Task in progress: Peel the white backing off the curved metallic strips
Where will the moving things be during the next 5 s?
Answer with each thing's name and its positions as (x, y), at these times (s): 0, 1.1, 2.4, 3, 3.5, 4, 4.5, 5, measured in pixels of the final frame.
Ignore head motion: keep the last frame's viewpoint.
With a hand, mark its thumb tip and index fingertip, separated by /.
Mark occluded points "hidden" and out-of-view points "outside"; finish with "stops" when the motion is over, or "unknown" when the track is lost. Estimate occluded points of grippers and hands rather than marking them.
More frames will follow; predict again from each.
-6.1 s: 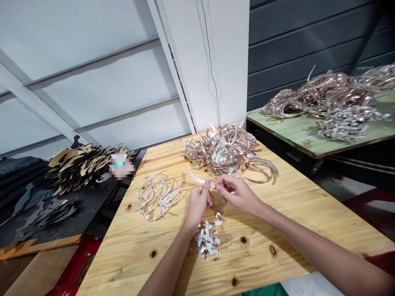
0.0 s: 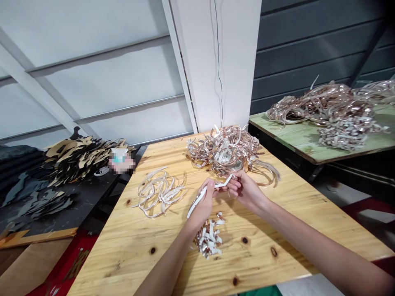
curved metallic strip: (204, 190) (205, 189) (202, 183) (193, 182) (188, 180) (203, 176) (210, 178) (214, 178)
white backing ribbon: (226, 181) (236, 173) (224, 177) (224, 179) (224, 180) (222, 180) stops
left hand: (214, 181)/(220, 189) (212, 181)/(218, 180) (216, 182)/(218, 182) (213, 181)/(214, 185) (213, 180)/(214, 188) (214, 180)/(213, 187) (218, 185)/(217, 191) (221, 191)/(217, 197)
right hand: (230, 173)/(240, 182) (258, 156)/(266, 164) (220, 185)/(224, 182) (216, 189)/(223, 183) (215, 189)/(223, 183) (215, 191)/(220, 184) (217, 196)/(220, 185) (218, 197)/(222, 189)

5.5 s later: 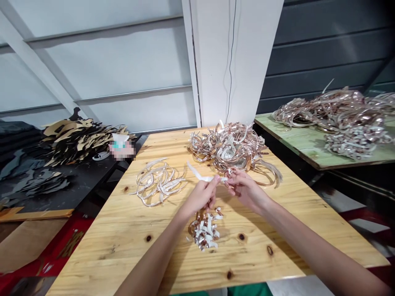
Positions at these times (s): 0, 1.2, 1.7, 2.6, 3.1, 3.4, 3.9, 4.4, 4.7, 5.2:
curved metallic strip: (204, 178) (206, 177) (212, 179) (216, 177) (215, 182) (215, 183) (211, 188) (212, 188) (212, 189) (215, 185)
left hand: (221, 178)/(211, 200) (221, 185)/(221, 184) (220, 183)/(220, 187) (217, 181)/(218, 184) (212, 176)/(215, 181) (213, 176)/(214, 178) (213, 174)/(214, 177) (215, 176)/(216, 179) (215, 177)/(216, 179) (221, 184)/(221, 183)
right hand: (227, 182)/(232, 177) (226, 184)/(228, 180) (225, 185)/(229, 178) (226, 179)/(226, 175) (223, 176)/(219, 175) (222, 178)/(219, 180) (223, 186)/(218, 182) (224, 187)/(220, 184) (226, 185)/(225, 187) (229, 179)/(230, 182)

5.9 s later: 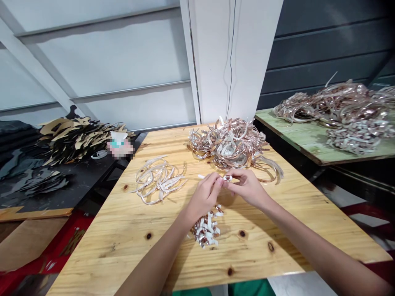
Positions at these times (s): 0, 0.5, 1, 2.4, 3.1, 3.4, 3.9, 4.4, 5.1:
curved metallic strip: (211, 178) (217, 175) (210, 170) (217, 173) (212, 174) (203, 169) (207, 170) (211, 168) (212, 169)
white backing ribbon: (227, 178) (229, 176) (201, 227) hidden hidden hidden hidden hidden hidden
left hand: (222, 181)/(221, 190) (212, 171)/(217, 179) (197, 164)/(204, 170) (204, 167)/(210, 167) (214, 175)/(217, 180) (212, 171)/(211, 183) (212, 172)/(218, 184) (220, 177)/(221, 188) (222, 180)/(220, 192)
right hand: (221, 186)/(224, 185) (224, 181)/(225, 181) (215, 236)/(204, 238) (217, 183)/(219, 188) (220, 178)/(225, 187) (216, 185)/(218, 187) (220, 179)/(218, 181) (224, 177)/(221, 182) (224, 181)/(221, 186)

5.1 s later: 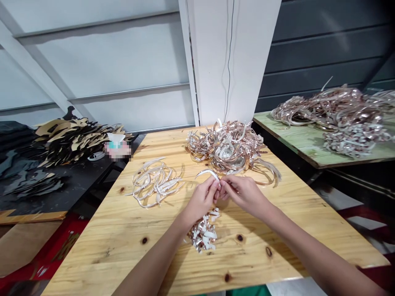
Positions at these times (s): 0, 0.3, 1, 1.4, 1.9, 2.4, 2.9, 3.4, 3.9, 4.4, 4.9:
left hand: (220, 183)/(218, 195) (220, 182)/(219, 194) (219, 181)/(219, 193) (218, 181)/(218, 193) (217, 179)/(217, 192) (219, 180)/(217, 192) (219, 181)/(217, 192) (220, 181)/(219, 191) (220, 181)/(219, 191) (218, 180)/(218, 190) (219, 179)/(220, 187)

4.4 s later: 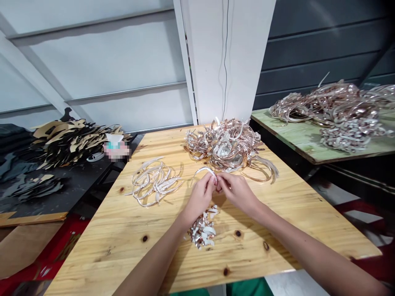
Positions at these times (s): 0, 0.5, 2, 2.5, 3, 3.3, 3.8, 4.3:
curved metallic strip: (206, 169) (207, 168) (205, 167) (204, 168) (204, 166) (204, 166) (203, 169) (169, 160)
left hand: (216, 178)/(216, 188) (216, 176)/(217, 185) (214, 176)/(215, 185) (209, 171)/(210, 182) (213, 175)/(214, 184) (211, 173)/(212, 183) (204, 169)/(207, 180) (166, 158)/(171, 165)
right hand: (218, 179)/(217, 187) (218, 178)/(214, 184) (219, 178)/(217, 179) (219, 178)/(217, 179) (218, 178)/(217, 179) (218, 178)/(216, 179) (221, 175)/(219, 177) (207, 202)/(208, 203)

